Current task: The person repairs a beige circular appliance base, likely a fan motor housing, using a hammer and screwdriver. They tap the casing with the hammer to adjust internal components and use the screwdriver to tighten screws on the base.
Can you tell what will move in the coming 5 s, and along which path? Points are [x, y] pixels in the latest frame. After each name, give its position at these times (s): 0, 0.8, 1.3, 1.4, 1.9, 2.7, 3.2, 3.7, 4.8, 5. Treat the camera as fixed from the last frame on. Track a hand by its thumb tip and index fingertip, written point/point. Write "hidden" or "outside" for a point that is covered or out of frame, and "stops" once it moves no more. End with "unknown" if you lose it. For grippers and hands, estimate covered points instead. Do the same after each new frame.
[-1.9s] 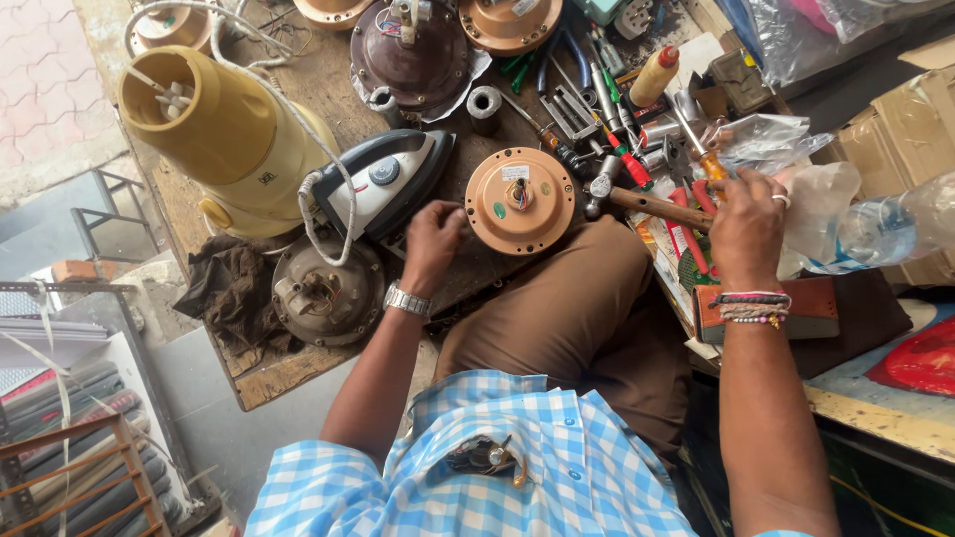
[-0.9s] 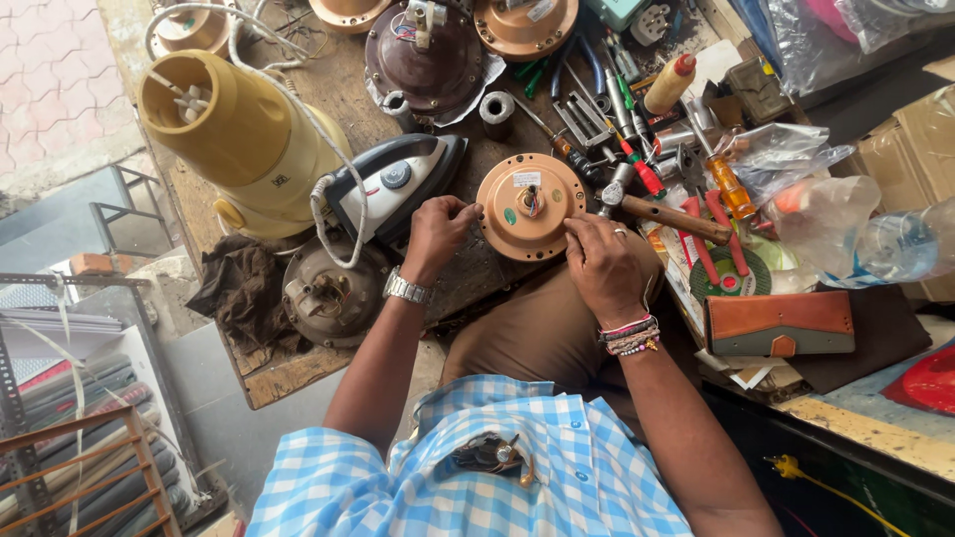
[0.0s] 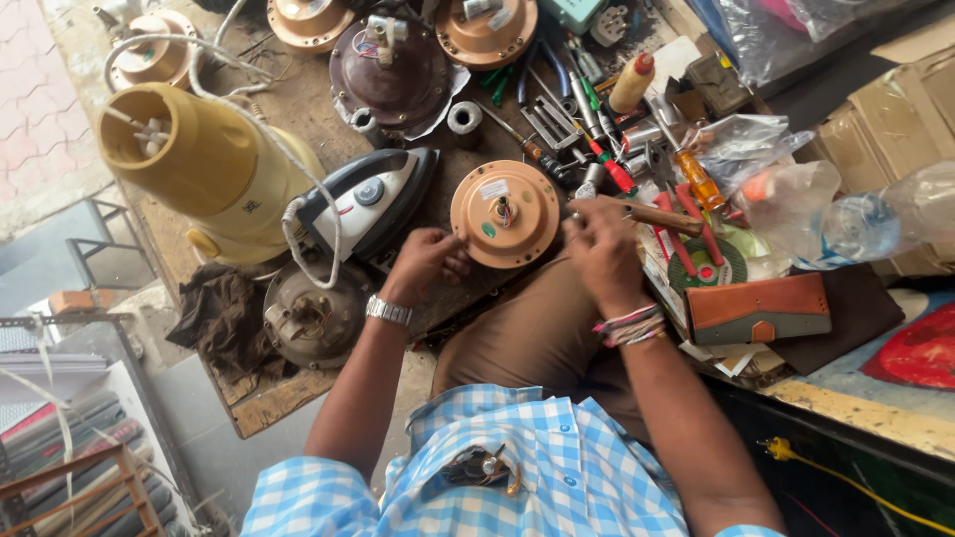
orange-handled screwdriver: [691, 169] [701, 138] [631, 166] [618, 170] [599, 168] [580, 142] [574, 141] [582, 145] [595, 138] [659, 126]
left hand: [461, 232]/[463, 249] [533, 214]/[500, 153] [535, 216]/[497, 159] stops
right hand: [568, 225]/[574, 207] [705, 153]/[724, 125] [621, 167]/[674, 109] [608, 171]/[649, 117] [585, 175]/[605, 118] [551, 157]/[565, 84] [562, 149]/[559, 86] [556, 161]/[571, 87] [574, 154]/[593, 93] [659, 128]/[695, 111]

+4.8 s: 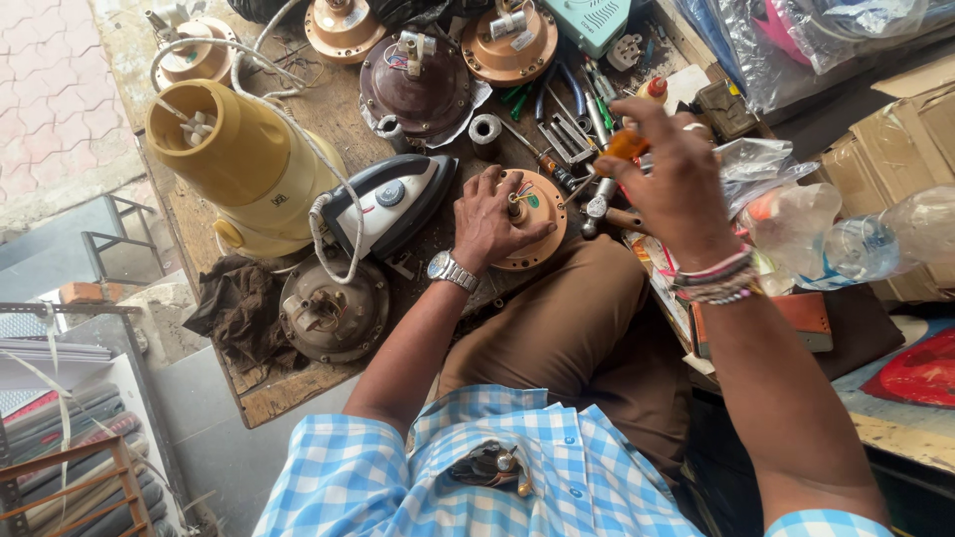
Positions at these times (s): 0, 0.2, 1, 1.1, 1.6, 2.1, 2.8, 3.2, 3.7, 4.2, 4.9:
beige round fan motor housing: [515, 219] [514, 219] [512, 221] [513, 222] [519, 221] [510, 204] [505, 199] [505, 201] [502, 203] [511, 209] [504, 193]
orange-handled screwdriver: [619, 151] [678, 142] [641, 171] stops
wooden-handled ball-peen hammer: [622, 219] [622, 219] [622, 219] [622, 219] [622, 219] [637, 229] [701, 271] [599, 236] [645, 233] [688, 270] [626, 214]
left hand: [551, 232]/[517, 173] [550, 230]/[515, 175] [541, 169]/[547, 179] [559, 170]/[556, 197] [543, 227]/[515, 165] [486, 164]/[529, 168] [502, 175]/[560, 178] [503, 176]/[566, 181] [504, 177]/[561, 176] [510, 183]/[560, 181] [505, 185]/[555, 183]
right hand: [597, 166]/[619, 109] [678, 146]/[713, 130] [546, 255]/[558, 224] [540, 261]/[547, 228] [544, 261]/[555, 228] [649, 244]/[655, 229] [641, 319]/[654, 291] [604, 290]/[623, 247] [622, 301]/[662, 247] [617, 297]/[649, 250] [615, 290]/[648, 231]

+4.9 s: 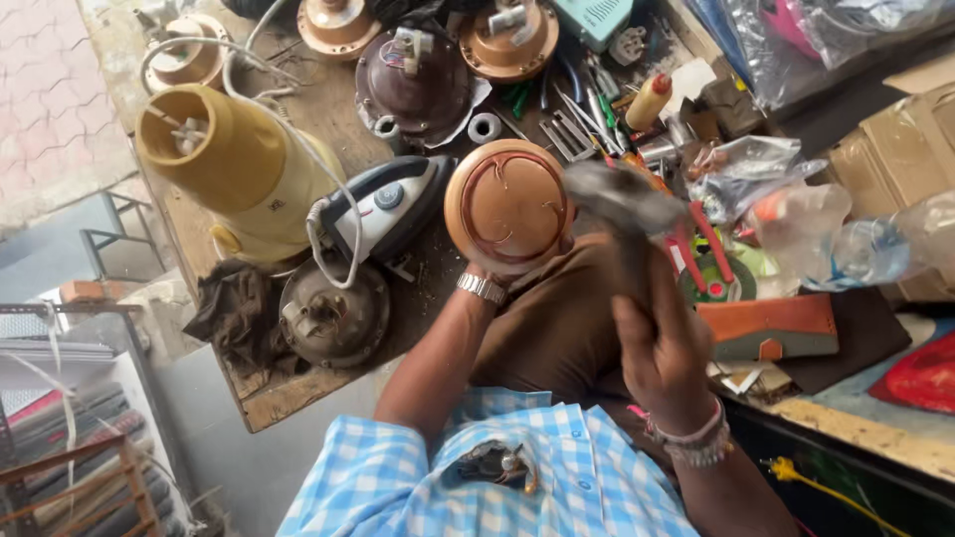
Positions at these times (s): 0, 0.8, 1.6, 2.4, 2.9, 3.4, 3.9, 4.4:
beige round fan motor housing: [509, 206] [529, 225] [520, 238] stops
wooden-handled ball-peen hammer: [628, 231] [679, 275] [740, 283] [751, 295] stops
left hand: [509, 198]/[559, 196] [515, 197]/[516, 180] [466, 238]/[449, 202] [474, 253]/[471, 242] [498, 201]/[497, 192] [476, 202]/[479, 199] [474, 254]/[473, 244] [496, 260]/[490, 256]
right hand: [617, 303]/[650, 245] [680, 308]/[693, 272] [766, 297]/[758, 273] [555, 270]/[556, 254] [556, 270]/[556, 255] [556, 270]/[556, 257] [558, 268]/[558, 257] [565, 262]/[567, 248]

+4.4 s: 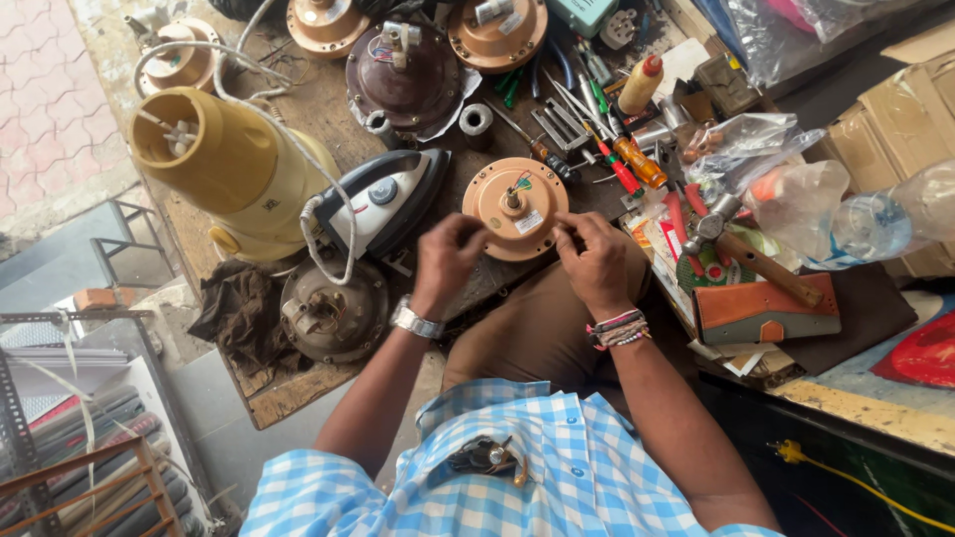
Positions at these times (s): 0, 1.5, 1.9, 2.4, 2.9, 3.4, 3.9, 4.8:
black-handled screwdriver: [551, 160] [551, 160] [551, 160] [551, 170] [553, 161] [602, 146] [602, 143] [580, 169]
left hand: [486, 235]/[480, 231] [529, 210]/[509, 164] [533, 205]/[489, 171] [536, 204]/[483, 175] [537, 208]/[496, 172] [520, 201]/[513, 166] [536, 223]/[493, 156] [537, 234]/[503, 156]
right hand: [555, 233]/[556, 218] [561, 246]/[547, 231] [576, 198]/[579, 176] [571, 192]/[582, 167] [570, 171]/[585, 151] [614, 151]/[618, 108] [593, 155]/[623, 86] [582, 191]/[596, 132]

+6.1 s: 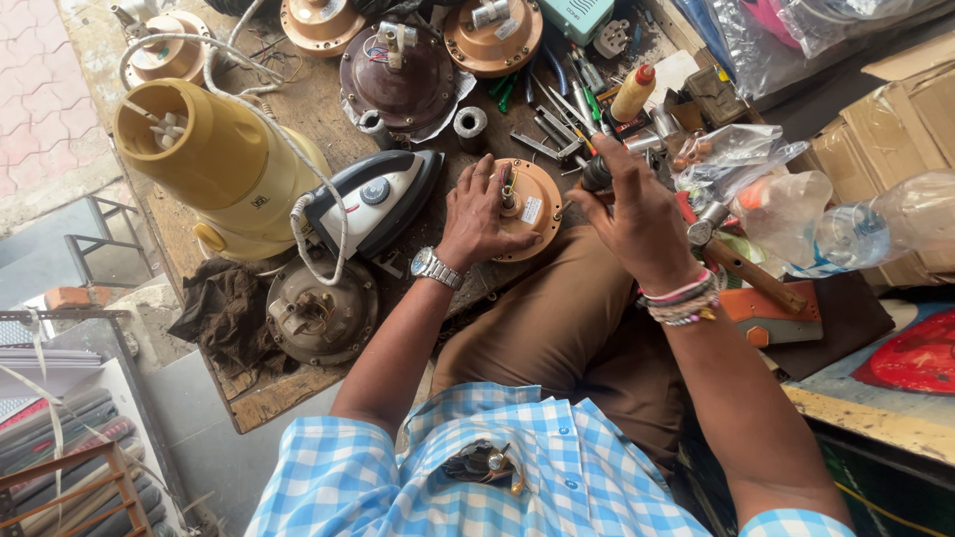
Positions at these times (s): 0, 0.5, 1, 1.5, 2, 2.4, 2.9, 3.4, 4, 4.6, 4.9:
black-handled screwdriver: [594, 176] [593, 164] [590, 164] [594, 163] [594, 169] [592, 167] [579, 176] [585, 173] [585, 176] [623, 167] [632, 164]
right hand: [574, 195]/[597, 138] [569, 186]/[590, 119] [565, 183]/[579, 115] [570, 189]/[587, 118] [569, 188]/[578, 119] [572, 187]/[578, 120] [570, 194]/[564, 134] [560, 194]/[566, 125] [579, 197]/[568, 147] [592, 181]/[630, 125] [605, 177]/[645, 110]

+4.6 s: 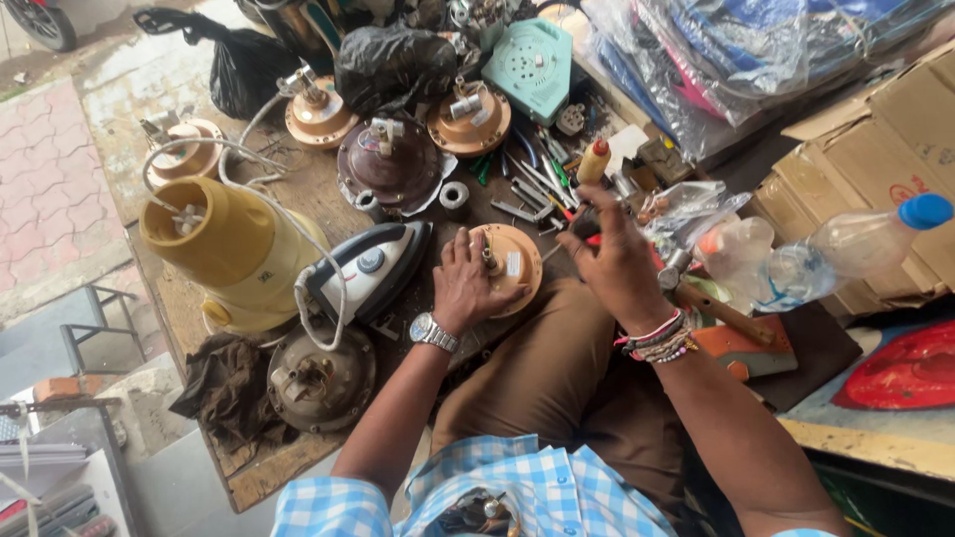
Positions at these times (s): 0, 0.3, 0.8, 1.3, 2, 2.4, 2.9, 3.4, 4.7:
beige round fan motor housing: [495, 270] [498, 269] [497, 268] [500, 268] [500, 273] [501, 288] [501, 279] stops
black-handled screwdriver: [583, 225] [591, 223] [583, 224] [572, 229] [562, 239] [560, 244] [564, 235] [559, 234] [556, 232]
left hand: [526, 295]/[477, 231] [519, 295]/[476, 229] [528, 292]/[481, 230] [527, 292]/[481, 229] [529, 300]/[481, 239] [530, 312]/[485, 252] [530, 303]/[482, 239] stops
right hand: [559, 239]/[585, 191] [570, 234]/[596, 179] [565, 240]/[584, 184] [556, 245]/[568, 192] [549, 255]/[546, 202] [548, 257]/[546, 209] [547, 255]/[549, 202] [549, 251]/[542, 203] [556, 248]/[531, 212]

